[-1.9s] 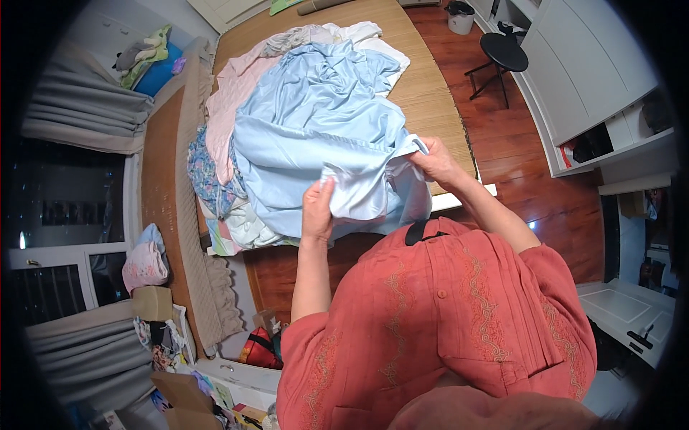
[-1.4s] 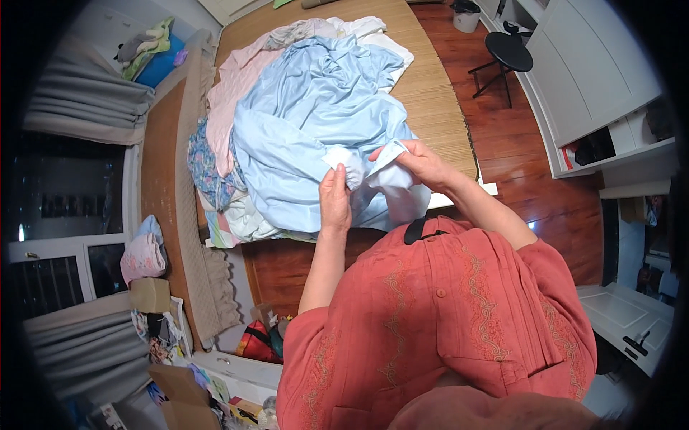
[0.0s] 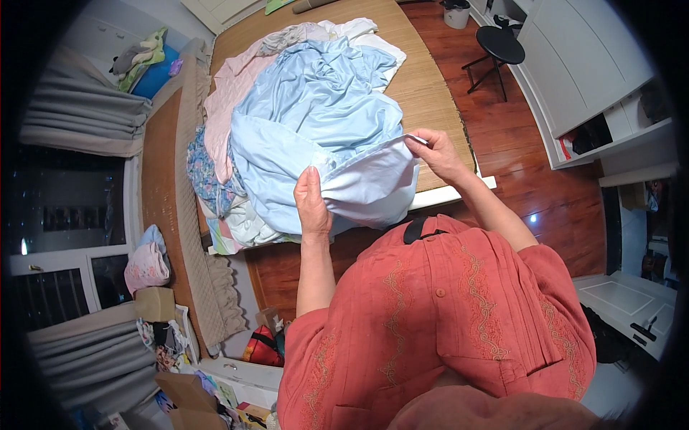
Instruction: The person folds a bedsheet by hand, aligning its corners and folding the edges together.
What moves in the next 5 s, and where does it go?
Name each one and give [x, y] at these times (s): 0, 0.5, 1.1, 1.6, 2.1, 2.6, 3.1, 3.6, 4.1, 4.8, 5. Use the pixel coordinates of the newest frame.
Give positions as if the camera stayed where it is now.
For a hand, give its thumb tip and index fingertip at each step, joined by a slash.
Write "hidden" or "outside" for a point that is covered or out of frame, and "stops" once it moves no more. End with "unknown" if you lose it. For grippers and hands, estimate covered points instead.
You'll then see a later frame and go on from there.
light blue bedsheet: [321, 131] [321, 133] [317, 134] [317, 136] [309, 163] [300, 168] [296, 174] [288, 185] [315, 168] [336, 138] [332, 135]
left hand: [311, 168]/[326, 162] [320, 166]/[333, 162] [369, 181]/[382, 174] [347, 207]/[354, 202] [232, 303]/[232, 293] [221, 316]/[220, 302] [243, 355]/[233, 339] [229, 365]/[220, 343] [199, 325]/[196, 302] [295, 160]/[304, 154] [314, 162]/[320, 155]
right hand: [406, 143]/[402, 148] [385, 183]/[376, 183] [380, 177]/[380, 175] [374, 217]/[367, 203] [355, 236]/[345, 225] [341, 230]/[327, 225] [325, 217]/[293, 205] [329, 192]/[320, 181] [456, 171]/[464, 165] [439, 164]/[434, 144] [418, 162]/[411, 145]

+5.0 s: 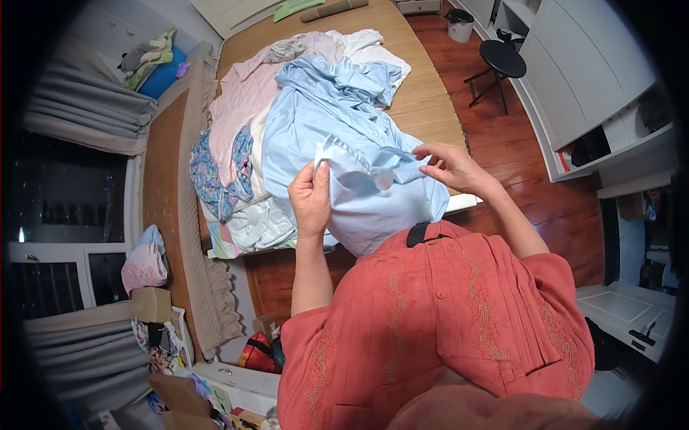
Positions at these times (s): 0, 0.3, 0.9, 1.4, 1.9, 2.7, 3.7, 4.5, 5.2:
light blue bedsheet: [342, 140] [340, 141] [340, 146] [359, 146] [376, 141] [358, 160] [351, 144] [346, 142] [341, 146]
left hand: [324, 166]/[330, 159] [339, 173]/[344, 167] [390, 212]/[387, 202] [367, 221]/[368, 210] [312, 177]/[312, 167] [246, 212]/[245, 208] [415, 160]/[414, 150] [408, 166]/[396, 146] [390, 183]/[387, 184]
right hand: [423, 169]/[417, 153] [405, 176]/[396, 157] [399, 210]/[399, 213] [489, 140]/[478, 138] [590, 141]/[587, 132] [585, 105]/[579, 101] [428, 106]/[422, 113] [405, 138]/[403, 145] [409, 162]/[405, 168]

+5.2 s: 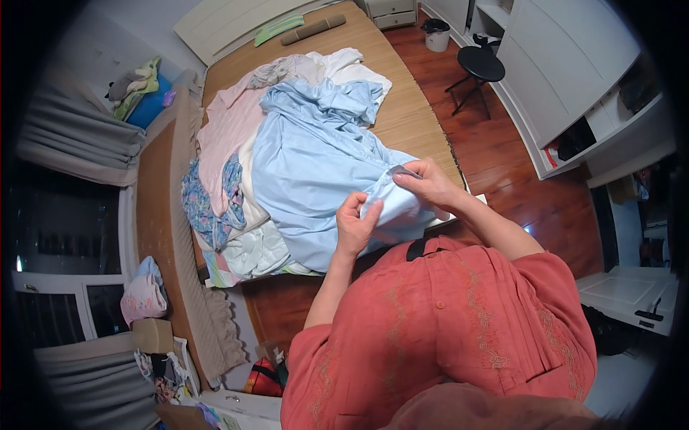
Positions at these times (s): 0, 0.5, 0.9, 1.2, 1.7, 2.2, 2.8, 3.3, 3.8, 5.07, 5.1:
light blue bedsheet: [328, 170] [326, 172] [333, 173] [341, 176] [351, 188] [347, 192] [346, 189] [340, 183] [336, 182] [315, 178] [316, 177]
left hand: [380, 202]/[376, 203] [364, 205]/[361, 202] [394, 224]/[387, 215] [384, 274]/[381, 268] [279, 310]/[275, 308] [243, 296]/[241, 298] [298, 265]/[299, 259] [294, 264]/[293, 251] [308, 273]/[308, 259] [317, 264]/[316, 254] [318, 262]/[315, 252]
right hand: [396, 180]/[393, 186] [392, 174]/[386, 180] [410, 158]/[401, 161] [485, 100]/[479, 97] [597, 122]/[592, 116] [602, 131]/[598, 126] [537, 114]/[531, 112] [512, 119]/[505, 119] [427, 168]/[422, 168] [391, 203]/[387, 202] [392, 203]/[389, 202]

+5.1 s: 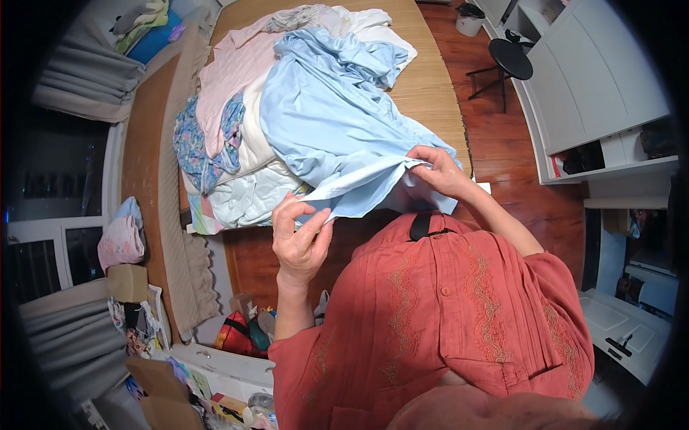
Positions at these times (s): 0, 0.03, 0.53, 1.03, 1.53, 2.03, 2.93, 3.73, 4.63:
light blue bedsheet: [339, 127] [340, 126] [349, 126] [354, 134] [365, 150] [370, 151] [360, 124] [358, 117] [359, 118]
left hand: [327, 223]/[330, 212] [328, 220]/[330, 209] [343, 213]/[337, 208] [259, 196]/[261, 193] [143, 251]/[148, 246] [141, 247]/[143, 239] [261, 187]/[254, 184] [397, 188]/[399, 157] [394, 177]/[390, 164]
right hand: [413, 170]/[409, 169] [414, 170]/[411, 168] [432, 182]/[427, 180] [452, 210]/[450, 189] [550, 156]/[551, 152] [577, 162]/[574, 161] [490, 133]/[485, 135] [418, 166]/[414, 173] [421, 169]/[422, 163]

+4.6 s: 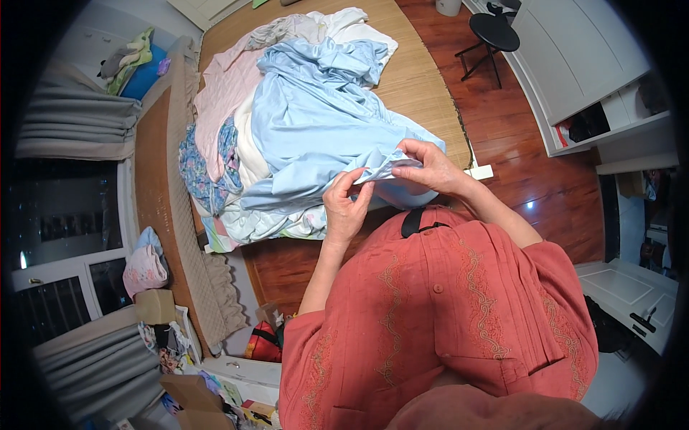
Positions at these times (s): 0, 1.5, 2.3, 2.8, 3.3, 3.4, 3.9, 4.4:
light blue bedsheet: [326, 131] [327, 135] [327, 137] [325, 150] [319, 167] [317, 168] [323, 169] [366, 154]
left hand: [370, 182]/[366, 170] [360, 191]/[362, 191] [265, 228]/[269, 224] [208, 298]/[199, 279] [170, 349]/[157, 339] [168, 347]/[157, 340] [167, 328]/[158, 323] [155, 287]/[145, 280]
right hand: [394, 170]/[397, 163] [387, 213]/[379, 201] [379, 212]/[376, 202] [383, 220]/[374, 216] [400, 201]/[392, 198] [401, 199]/[396, 196] [422, 204]/[422, 199] [550, 141]/[535, 127]

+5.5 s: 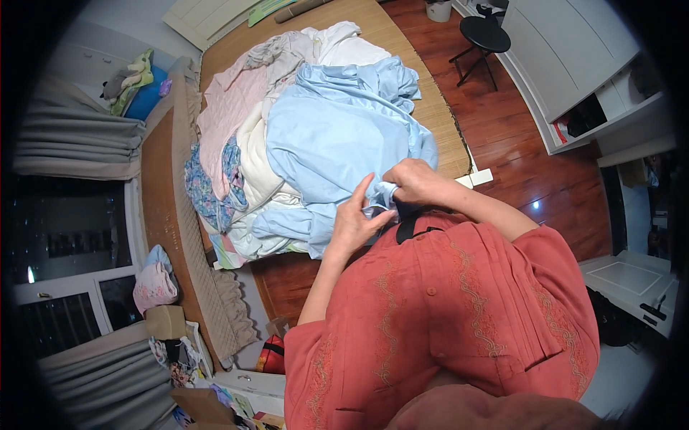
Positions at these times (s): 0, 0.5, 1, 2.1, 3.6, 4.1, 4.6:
light blue bedsheet: [342, 145] [344, 141] [328, 164] [325, 171] [342, 152] [347, 165] [357, 160]
left hand: [384, 210]/[367, 177] [343, 229]/[336, 232] [261, 292]/[261, 291] [181, 300]/[184, 284] [166, 241]/[167, 236] [173, 228]/[176, 217] [205, 197]/[210, 187]
right hand: [398, 188]/[396, 186] [379, 208]/[373, 204] [362, 155]/[350, 150] [412, 163]/[402, 154] [460, 115]/[450, 106] [470, 113]/[462, 106] [416, 165]/[413, 159]

